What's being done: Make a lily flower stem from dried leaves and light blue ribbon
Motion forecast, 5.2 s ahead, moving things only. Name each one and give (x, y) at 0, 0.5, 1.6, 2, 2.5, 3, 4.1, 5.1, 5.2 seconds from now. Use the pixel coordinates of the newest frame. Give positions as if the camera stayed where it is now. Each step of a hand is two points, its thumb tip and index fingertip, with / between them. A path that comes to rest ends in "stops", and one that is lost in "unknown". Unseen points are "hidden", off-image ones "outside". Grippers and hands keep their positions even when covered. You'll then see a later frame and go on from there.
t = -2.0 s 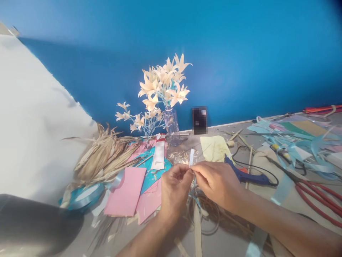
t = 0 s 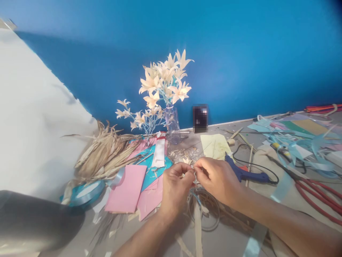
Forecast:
white strip of double-sided tape with backing: (193, 168) (193, 164) (193, 170) (195, 172) (194, 168) (193, 169) (194, 167) (190, 163) (189, 162)
left hand: (194, 174)/(196, 176) (194, 171)/(196, 177) (190, 177)/(194, 180) (192, 174)/(194, 178) (191, 171)/(197, 173) (190, 170)/(194, 173) (194, 167)/(187, 168) (187, 168)/(181, 170) (186, 167)/(180, 169)
right hand: (200, 167)/(199, 174) (200, 167)/(200, 176) (199, 171)/(201, 178) (202, 169)/(203, 176) (200, 168)/(201, 174) (197, 168)/(199, 174) (198, 160)/(197, 167) (200, 151)/(205, 158) (201, 150)/(207, 157)

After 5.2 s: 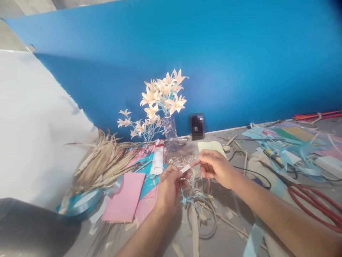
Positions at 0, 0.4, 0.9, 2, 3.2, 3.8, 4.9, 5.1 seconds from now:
white strip of double-sided tape with backing: (186, 168) (183, 168) (182, 167) (168, 160) outside outside hidden hidden
three-flower lily sprig with light blue stems: (192, 196) (192, 196) (192, 196) (192, 196) (192, 196) (199, 194) (178, 158) (180, 161)
left hand: (183, 173)/(178, 176) (181, 173)/(174, 176) (179, 171)/(173, 174) (161, 165)/(155, 166) (189, 199)/(181, 207) (196, 195)/(185, 202) (179, 163)/(178, 167) (180, 164)/(179, 167)
right hand: (197, 156)/(202, 163) (198, 155)/(203, 162) (199, 153)/(204, 160) (204, 150)/(207, 153) (204, 150)/(208, 152) (206, 149)/(209, 150) (198, 154)/(199, 158) (199, 153)/(200, 155)

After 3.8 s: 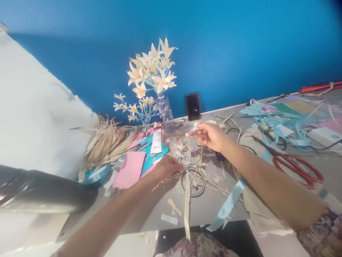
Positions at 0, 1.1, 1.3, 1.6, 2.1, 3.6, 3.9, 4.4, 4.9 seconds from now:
three-flower lily sprig with light blue stems: (187, 164) (166, 135) (168, 137) (169, 137) (134, 125) hidden (158, 129) (165, 131) (165, 134)
left hand: (187, 166)/(178, 172) (167, 139)/(169, 143) (169, 140)/(170, 143) (168, 139)/(168, 143) (141, 132)/(143, 136) unknown
right hand: (196, 126)/(200, 127) (188, 131)/(189, 135) (189, 130)/(189, 132) (186, 133)/(189, 137) (195, 123)/(200, 126) (206, 117)/(207, 121) (184, 143)/(187, 148) (179, 148)/(183, 152) (180, 149)/(182, 154)

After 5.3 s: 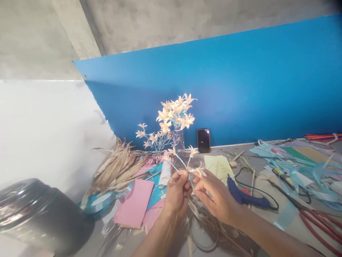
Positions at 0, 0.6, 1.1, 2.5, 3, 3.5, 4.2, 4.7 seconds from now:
three-flower lily sprig with light blue stems: (186, 168) (189, 171) (186, 172) (191, 177) (193, 178) (194, 177) (190, 173) (193, 178)
left hand: (189, 171)/(187, 176) (190, 175)/(190, 176) (189, 173)/(187, 177) (193, 184)/(192, 184) (193, 185)/(194, 184) (195, 181)/(191, 181) (193, 178)/(191, 181) (204, 186)/(200, 194)
right hand: (199, 189)/(202, 198) (197, 192)/(198, 202) (198, 193)/(198, 201) (214, 169)/(216, 176) (216, 177)/(218, 181) (213, 177)/(215, 181) (204, 186)/(206, 197) (202, 173)/(202, 176)

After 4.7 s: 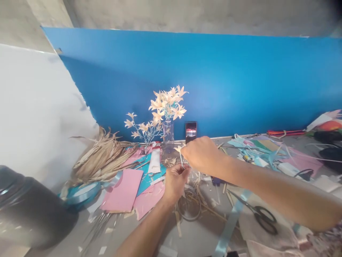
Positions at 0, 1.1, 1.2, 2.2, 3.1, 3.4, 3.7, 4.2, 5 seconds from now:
three-flower lily sprig with light blue stems: (183, 162) (213, 188) (214, 186) (208, 173) (202, 170) (191, 163) (185, 158) (182, 157) (181, 157)
left hand: (192, 169)/(188, 176) (211, 194)/(209, 196) (209, 190)/(206, 193) (207, 180)/(205, 186) (202, 178)/(199, 181) (194, 169)/(191, 175) (189, 164)/(186, 169) (184, 162)/(183, 166) (184, 163)/(183, 165)
right hand: (191, 157)/(191, 160) (202, 173)/(202, 171) (204, 169)/(206, 167) (211, 159)/(212, 162) (204, 167)/(205, 169) (202, 168)/(203, 173) (197, 170)/(201, 177) (189, 170)/(190, 177) (207, 172)/(201, 169)

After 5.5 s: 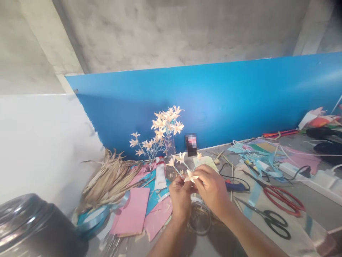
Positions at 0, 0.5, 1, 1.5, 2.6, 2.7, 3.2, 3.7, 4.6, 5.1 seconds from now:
three-flower lily sprig with light blue stems: (187, 170) (188, 170) (189, 169) (204, 176) (215, 189) (215, 187) (206, 178) (202, 175) (207, 178) (209, 180)
left hand: (194, 176)/(193, 178) (194, 175)/(192, 182) (195, 178)/(192, 182) (205, 183)/(204, 188) (211, 193)/(209, 200) (211, 194)/(210, 198) (210, 185)/(204, 188) (206, 184)/(203, 183) (213, 188)/(204, 178) (208, 183)/(205, 183)
right hand: (197, 175)/(192, 179) (204, 177)/(202, 181) (197, 186)/(191, 184) (210, 182)/(210, 185) (213, 191)/(210, 188) (213, 192)/(211, 195) (211, 186)/(209, 188) (209, 186)/(203, 182) (211, 185)/(216, 192) (210, 191)/(212, 195)

